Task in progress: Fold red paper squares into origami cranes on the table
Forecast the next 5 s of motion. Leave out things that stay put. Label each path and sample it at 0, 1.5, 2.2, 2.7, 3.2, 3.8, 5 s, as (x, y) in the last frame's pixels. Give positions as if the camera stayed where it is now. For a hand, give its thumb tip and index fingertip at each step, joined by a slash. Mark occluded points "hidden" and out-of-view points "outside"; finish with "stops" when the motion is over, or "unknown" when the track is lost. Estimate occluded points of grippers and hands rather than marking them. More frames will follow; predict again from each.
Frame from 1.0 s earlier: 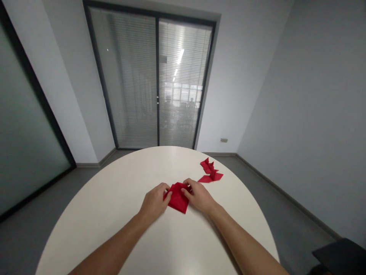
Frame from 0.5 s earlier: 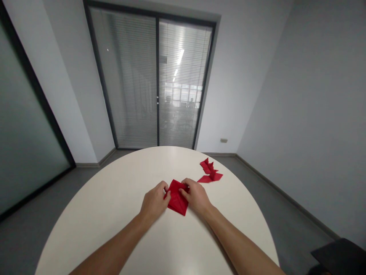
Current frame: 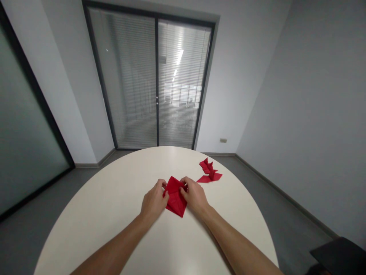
red origami paper: (176, 196) (171, 195) (169, 198) (167, 200) (168, 201) (171, 198) (175, 190)
left hand: (164, 192)/(166, 186) (163, 185)/(161, 181) (160, 181)/(159, 177) (158, 188)/(159, 186) (155, 190)/(157, 190) (157, 190)/(159, 189) (166, 198)/(165, 186)
right hand: (184, 189)/(180, 185) (170, 200)/(174, 187) (171, 204)/(171, 189) (171, 206)/(170, 192) (173, 208)/(170, 196) (181, 201)/(170, 191) (172, 204)/(174, 186)

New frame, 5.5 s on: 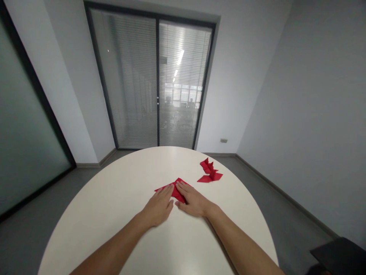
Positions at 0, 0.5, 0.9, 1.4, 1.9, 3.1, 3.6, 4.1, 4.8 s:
left hand: (172, 201)/(175, 188) (172, 200)/(172, 186) (170, 199)/(172, 188) (171, 198)/(176, 191) (168, 187)/(171, 184) (175, 200)/(178, 195) (174, 205)/(175, 199) (176, 203)/(175, 200) (172, 198)/(173, 198)
right hand: (177, 205)/(175, 185) (175, 206)/(173, 185) (179, 205)/(175, 193) (181, 193)/(180, 197) (183, 187)/(182, 185) (185, 190)/(189, 194) (188, 201)/(183, 194) (187, 202)/(184, 202) (185, 199)/(187, 200)

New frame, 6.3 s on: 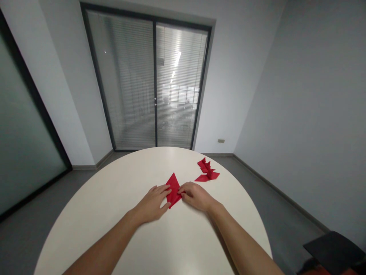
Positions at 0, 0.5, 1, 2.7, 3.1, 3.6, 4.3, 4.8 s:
left hand: (169, 203)/(173, 192) (168, 205)/(175, 193) (169, 200)/(176, 193) (172, 215)/(174, 215) (172, 215)/(175, 214) (171, 212)/(179, 207) (170, 196)/(173, 187) (168, 195)/(171, 186)
right hand: (185, 195)/(177, 194) (186, 196)/(177, 188) (179, 191)/(176, 184) (180, 188)/(176, 187) (179, 193)/(176, 185) (180, 191)/(176, 185) (178, 198)/(176, 192) (181, 190)/(180, 190)

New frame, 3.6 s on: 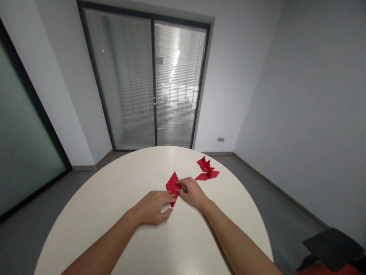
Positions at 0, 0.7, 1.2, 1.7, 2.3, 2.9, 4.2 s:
red origami paper: (174, 189) (173, 193) (172, 193) (172, 193) (172, 193) (172, 194) (175, 196)
left hand: (171, 211)/(178, 206) (169, 196)/(173, 186) (168, 195)/(170, 186) (165, 197)/(170, 189) (166, 192)/(168, 195) (163, 186)/(164, 190) (166, 191)/(166, 191)
right hand: (179, 190)/(176, 184) (178, 197)/(176, 191) (180, 190)/(179, 190) (182, 192)/(180, 190) (183, 193)/(181, 191) (184, 197)/(181, 192) (179, 187)/(180, 189)

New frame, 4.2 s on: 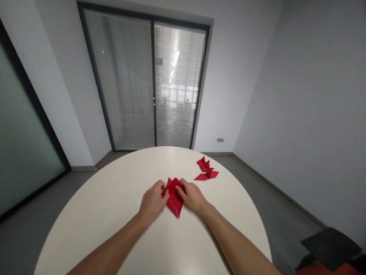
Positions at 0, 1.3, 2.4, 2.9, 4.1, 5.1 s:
red origami paper: (174, 196) (175, 198) (177, 202) (176, 204) (172, 200) (168, 200)
left hand: (165, 191)/(165, 191) (167, 189)/(169, 191) (168, 190)/(170, 193) (169, 191)/(171, 192) (164, 184)/(164, 183) (161, 183)/(160, 183)
right hand: (178, 187)/(179, 189) (176, 187)/(175, 184) (179, 178)/(178, 179) (176, 181)/(177, 179) (177, 199)/(171, 187) (175, 204)/(172, 193)

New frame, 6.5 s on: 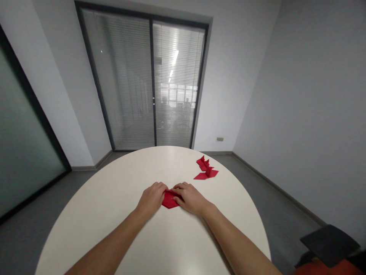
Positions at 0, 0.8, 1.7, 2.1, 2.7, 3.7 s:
red origami paper: (169, 199) (168, 196) (173, 191) stops
left hand: (162, 193)/(167, 194) (159, 192)/(164, 192) (171, 198)/(172, 186) (171, 202)/(171, 187) (168, 197)/(173, 193) (164, 194)/(170, 192)
right hand: (175, 198)/(169, 193) (172, 200)/(168, 187) (173, 197)/(172, 185) (172, 200)/(173, 185) (178, 196)/(173, 184) (178, 188)/(175, 188)

